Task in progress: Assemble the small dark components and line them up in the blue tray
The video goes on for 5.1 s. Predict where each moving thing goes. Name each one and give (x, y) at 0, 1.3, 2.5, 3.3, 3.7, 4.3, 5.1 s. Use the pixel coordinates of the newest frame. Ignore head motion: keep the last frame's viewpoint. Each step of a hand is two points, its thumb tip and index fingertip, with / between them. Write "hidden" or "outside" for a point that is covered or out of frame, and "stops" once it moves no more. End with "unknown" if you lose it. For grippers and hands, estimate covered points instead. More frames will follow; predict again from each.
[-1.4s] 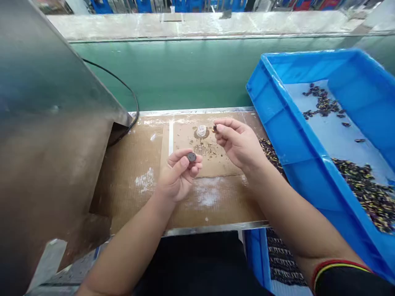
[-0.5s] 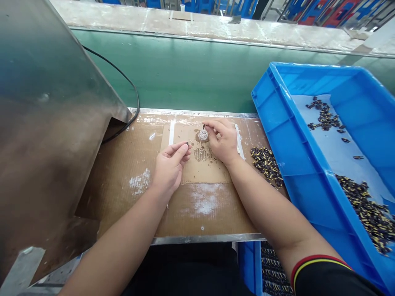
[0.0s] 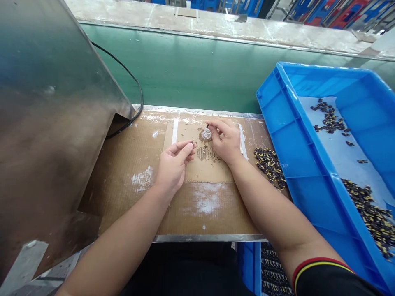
dark round disc: (193, 144) (199, 151) (207, 156) (210, 152) (228, 155) (223, 154) (224, 153)
small black and yellow component: (207, 127) (208, 157) (209, 157) (211, 152) (228, 155) (223, 154) (224, 153)
left hand: (195, 145)/(192, 143) (199, 153)/(197, 153) (207, 160)/(204, 156) (209, 161)/(210, 153) (204, 156)/(204, 153) stops
right hand: (212, 126)/(205, 123) (211, 165)/(211, 159) (216, 164)/(210, 162) (218, 161)/(213, 159) (232, 153)/(226, 152) (226, 154)/(221, 152) (228, 151)/(223, 149)

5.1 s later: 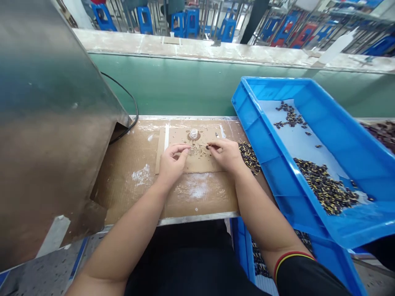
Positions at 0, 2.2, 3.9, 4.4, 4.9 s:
right hand: (210, 145)/(207, 144) (272, 255)/(268, 258) (251, 135)/(249, 130) (236, 143)/(234, 141) (224, 131)/(225, 130)

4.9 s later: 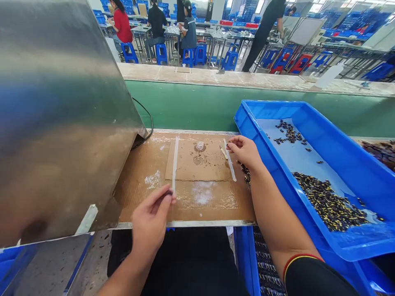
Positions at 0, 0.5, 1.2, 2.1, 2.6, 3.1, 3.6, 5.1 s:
dark round disc: (170, 192) (195, 154) (188, 151) (189, 150) (189, 151) (189, 151) (190, 153) (194, 153)
small black and yellow component: (228, 144) (216, 134) (209, 135) (201, 140) (200, 141) (201, 140) (203, 144) (198, 155)
left hand: (170, 197)/(170, 188) (196, 152)/(194, 152) (191, 151)/(188, 150) (190, 151)/(189, 149) (189, 151)/(190, 149) (189, 151)/(190, 148) (191, 152)/(189, 150) (195, 154)/(193, 155)
right hand: (228, 144)/(229, 143) (217, 134)/(215, 134) (211, 136)/(209, 134) (204, 140)/(200, 140) (203, 141)/(199, 141) (204, 139)/(200, 139) (205, 144)/(204, 142) (202, 162)/(200, 157)

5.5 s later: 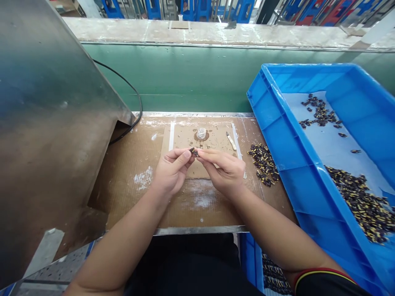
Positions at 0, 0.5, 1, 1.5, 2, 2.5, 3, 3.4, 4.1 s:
left hand: (192, 154)/(189, 151) (196, 156)/(193, 152) (196, 156)/(195, 150) (192, 158)/(196, 153) (192, 160)/(196, 156) (195, 161)/(197, 153) (192, 160)/(196, 154) stops

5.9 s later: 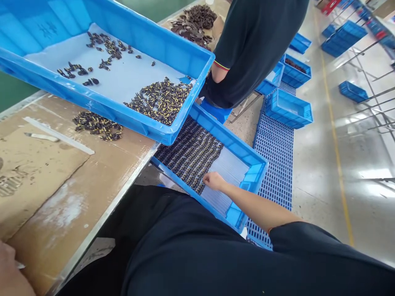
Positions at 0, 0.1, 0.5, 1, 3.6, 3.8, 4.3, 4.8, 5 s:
right hand: (207, 182)/(201, 181) (207, 182)/(202, 183) (207, 179)/(205, 182) (132, 169)/(133, 169) outside outside outside outside outside

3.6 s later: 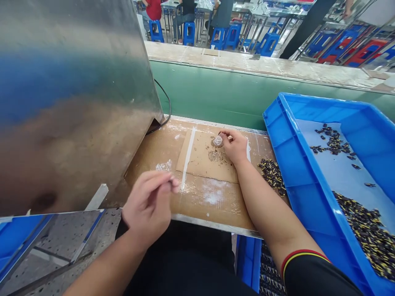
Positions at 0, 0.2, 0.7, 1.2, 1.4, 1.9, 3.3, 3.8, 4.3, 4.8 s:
dark round disc: (171, 180) (200, 156) (216, 153) (213, 152) (214, 154) (218, 154) (216, 153) stops
small black and yellow component: (220, 133) (229, 128) (230, 150) (227, 152) (226, 153) (226, 153) (228, 151) (227, 151) (219, 155) (217, 154)
left hand: (174, 180)/(176, 172) (202, 159)/(201, 151) (219, 152)/(215, 151) (214, 154)/(214, 150) (215, 155)/(214, 152) (220, 159)/(221, 150) (213, 161)/(218, 154) (214, 154)/(210, 150) (214, 152)/(209, 155) (215, 153)/(209, 155)
right hand: (222, 134)/(221, 132) (231, 129)/(230, 128) (234, 149)/(233, 148) (229, 151)/(228, 150) (228, 152)/(226, 152) (228, 154)/(225, 154) (231, 151)/(229, 150) (229, 152)/(226, 150) (220, 162)/(220, 157) (220, 161)/(218, 158)

